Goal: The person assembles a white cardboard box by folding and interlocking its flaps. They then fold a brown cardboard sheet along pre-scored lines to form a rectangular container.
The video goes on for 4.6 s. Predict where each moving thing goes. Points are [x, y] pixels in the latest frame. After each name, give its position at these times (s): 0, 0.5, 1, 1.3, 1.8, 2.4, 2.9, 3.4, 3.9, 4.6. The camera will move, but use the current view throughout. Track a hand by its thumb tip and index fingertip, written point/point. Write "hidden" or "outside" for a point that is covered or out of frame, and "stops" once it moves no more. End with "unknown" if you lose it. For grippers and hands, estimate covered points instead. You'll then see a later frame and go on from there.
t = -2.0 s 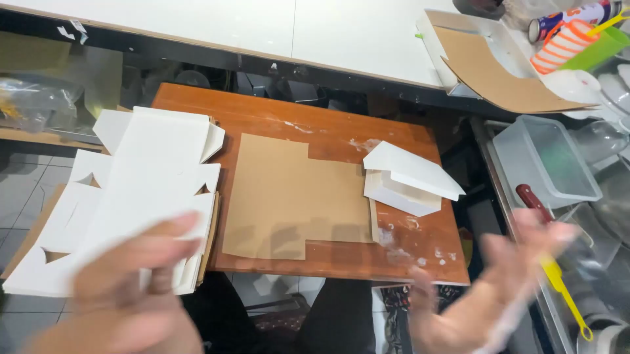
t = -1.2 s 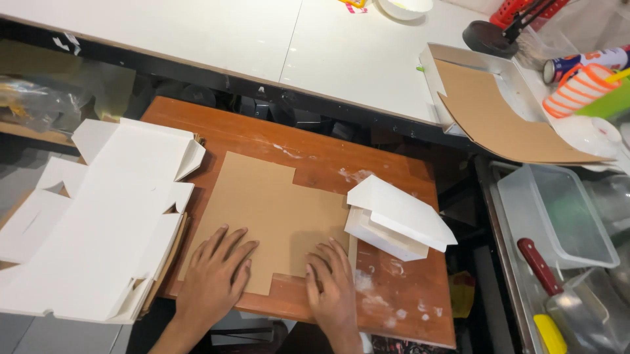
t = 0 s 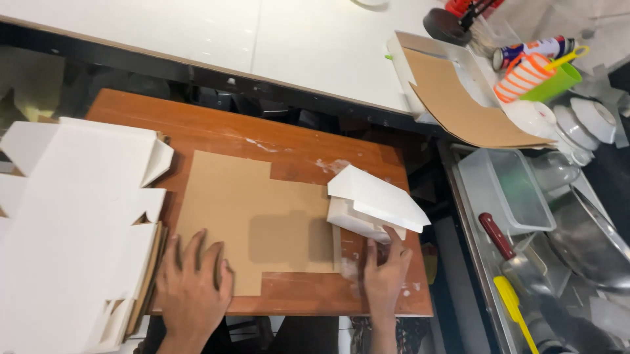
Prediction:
white cardboard box: [374, 205] [447, 237] [389, 205] [378, 196] [298, 218] [246, 235] [230, 220] [245, 228] [233, 231] [226, 214]
brown cardboard sheet: [254, 224] [254, 224] [261, 209] [215, 205] [230, 241] stops
left hand: [221, 260]/[218, 243] [281, 258]/[266, 234] [215, 248]/[171, 209] [175, 258]/[165, 233] [234, 279]/[226, 225] [208, 230]/[226, 197] [195, 167]/[178, 148] [219, 225]/[222, 179] [202, 211]/[212, 177] [193, 184]/[196, 163]
right hand: [371, 239]/[385, 227] [429, 264]/[452, 254] [388, 238]/[394, 238] [375, 228]/[380, 227] [306, 250]/[314, 245] [273, 262]/[277, 256] [278, 262]/[271, 250] [302, 214]/[307, 205] [302, 193]/[299, 195] [280, 188]/[287, 180]

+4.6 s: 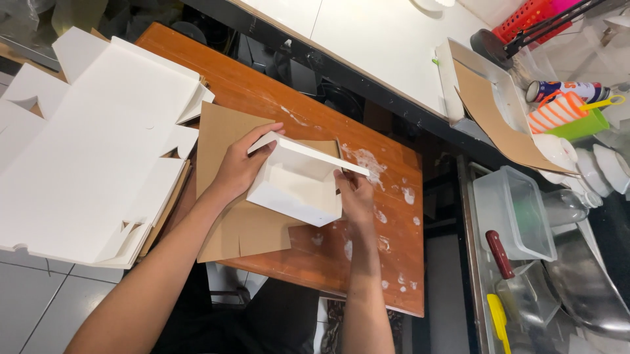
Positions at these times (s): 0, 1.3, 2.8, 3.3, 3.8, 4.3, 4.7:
white cardboard box: [300, 179] [314, 163] [320, 172] [317, 168] [318, 166] [320, 159] [313, 141]
left hand: [276, 143]/[281, 125] [293, 139]/[304, 106] [294, 144]/[303, 110] [297, 140]/[302, 108] [296, 128]/[305, 117] [296, 127]/[292, 135] [276, 121]/[272, 140]
right hand: [338, 173]/[341, 169] [347, 156]/[344, 152] [348, 155]/[348, 154] [351, 156]/[346, 154] [355, 152]/[346, 154] [356, 152]/[347, 155] [345, 153]/[349, 145]

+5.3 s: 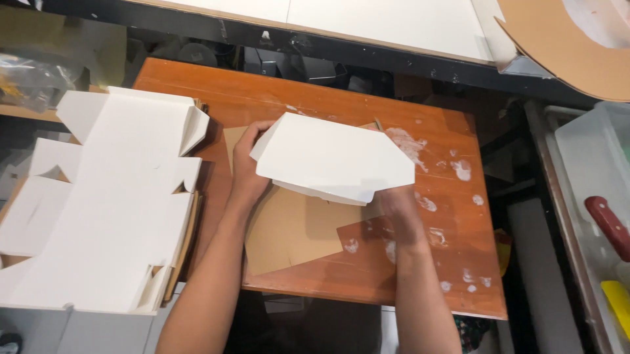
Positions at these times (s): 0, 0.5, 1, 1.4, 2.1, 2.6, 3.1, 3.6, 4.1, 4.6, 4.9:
white cardboard box: [330, 159] [308, 109] [330, 116] [342, 120] [332, 112] [323, 124] [317, 130] [310, 127] [326, 134] [319, 128] [343, 127]
left hand: [291, 140]/[281, 121] [271, 136]/[269, 141] [283, 132]/[279, 127] [294, 136]/[295, 136] [285, 133]/[261, 103] [276, 136]/[264, 113] [277, 125]/[265, 113] [262, 125]/[258, 121] [274, 132]/[262, 101] [262, 126]/[255, 104] [280, 138]/[263, 101]
right hand: [382, 148]/[373, 132] [411, 148]/[403, 112] [315, 174]/[352, 138] [319, 167]/[357, 142] [309, 161]/[320, 169] [364, 145]/[355, 141] [361, 155]/[364, 135] [370, 160]/[371, 155] [364, 150]/[360, 147] [374, 170]/[365, 141] [287, 176]/[301, 176]

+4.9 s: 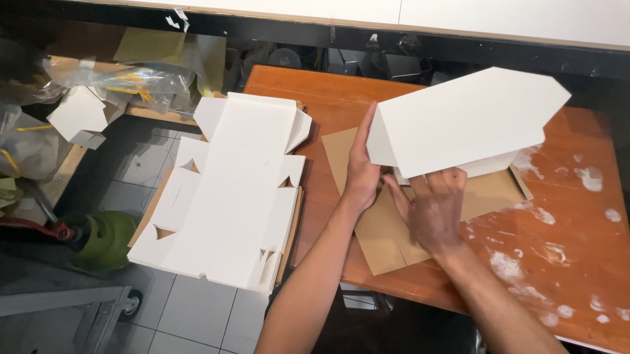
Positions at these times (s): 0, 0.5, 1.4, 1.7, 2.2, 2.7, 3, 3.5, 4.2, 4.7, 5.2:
white cardboard box: [458, 128] [441, 134] [427, 126] [448, 125] [441, 123] [445, 167] [423, 150] [424, 170] [434, 170] [447, 166] [453, 154]
left hand: [389, 139]/[371, 102] [397, 147]/[373, 111] [412, 157]/[381, 115] [427, 172]/[406, 112] [404, 155]/[394, 107] [384, 143]/[384, 128] [337, 111]/[345, 130] [354, 120]/[347, 117] [372, 136]/[378, 131] [390, 137]/[388, 131] [412, 170]/[395, 121]
right hand: [390, 176]/[405, 176] [412, 178]/[412, 185] [432, 157]/[439, 162] [459, 156]/[464, 156] [460, 157]/[457, 159] [400, 192]/[389, 215] [445, 165]/[430, 170] [478, 161]/[503, 123] [471, 159]/[484, 142] [504, 151]/[493, 154] [519, 143]/[509, 153]

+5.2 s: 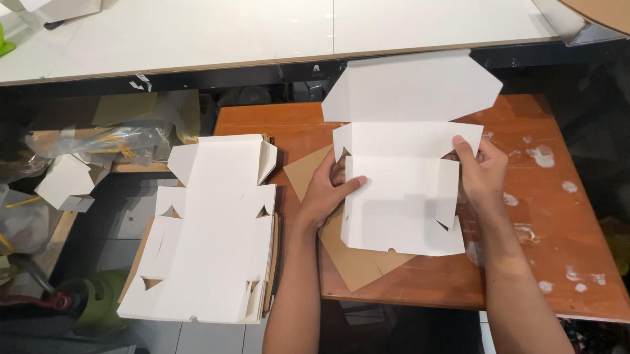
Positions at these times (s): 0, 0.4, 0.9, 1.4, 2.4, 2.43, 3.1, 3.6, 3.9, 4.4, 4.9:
white cardboard box: [404, 159] [403, 135] [413, 120] [396, 161] [383, 161] [383, 161] [386, 173] [387, 169] [391, 171] [410, 182] [423, 158]
left hand: [366, 181]/[346, 138] [331, 153]/[324, 127] [290, 151]/[296, 145] [350, 165]/[360, 143] [358, 209]/[354, 161] [358, 210]/[355, 161] [358, 186]/[350, 151] [332, 168]/[334, 143] [330, 161]/[326, 136] [333, 166]/[326, 140] [332, 158]/[322, 135]
right hand: [460, 139]/[454, 149] [440, 153]/[439, 142] [459, 143]/[454, 131] [443, 148]/[435, 139] [374, 192]/[367, 171] [372, 196]/[367, 174] [395, 191]/[403, 164] [435, 179]/[446, 151] [467, 166]/[474, 154] [512, 158]/[499, 149] [508, 158]/[462, 153]

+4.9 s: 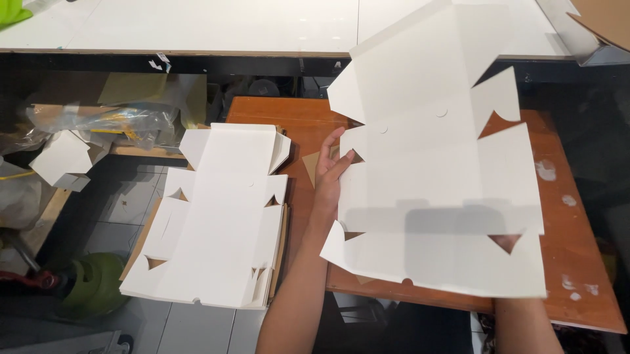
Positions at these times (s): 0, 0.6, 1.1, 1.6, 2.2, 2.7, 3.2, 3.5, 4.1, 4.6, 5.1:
white cardboard box: [433, 162] [461, 215] [532, 236] [357, 193] [250, 211] stops
brown cardboard sheet: [315, 167] [315, 167] [408, 186] [468, 166] [423, 185] [435, 203] [421, 223] [424, 230] [428, 255] [421, 253] [419, 250]
left hand: [350, 152]/[341, 130] [370, 155]/[376, 136] [361, 171]/[344, 152] [358, 173]/[342, 163] [353, 160]/[351, 160] [348, 158]/[351, 172] [371, 160]/[362, 128] [371, 163]/[368, 145] [371, 166]/[372, 168] [378, 163]/[370, 162] [386, 163]/[386, 162]
right hand: [524, 165]/[477, 158] [510, 219]/[516, 196] [599, 268]/[589, 265] [411, 200]/[415, 179] [471, 188]/[492, 174] [487, 161]/[491, 148] [460, 173]/[461, 141] [457, 167]/[457, 140] [458, 163]/[457, 167] [449, 164]/[452, 169] [446, 166]/[452, 169]

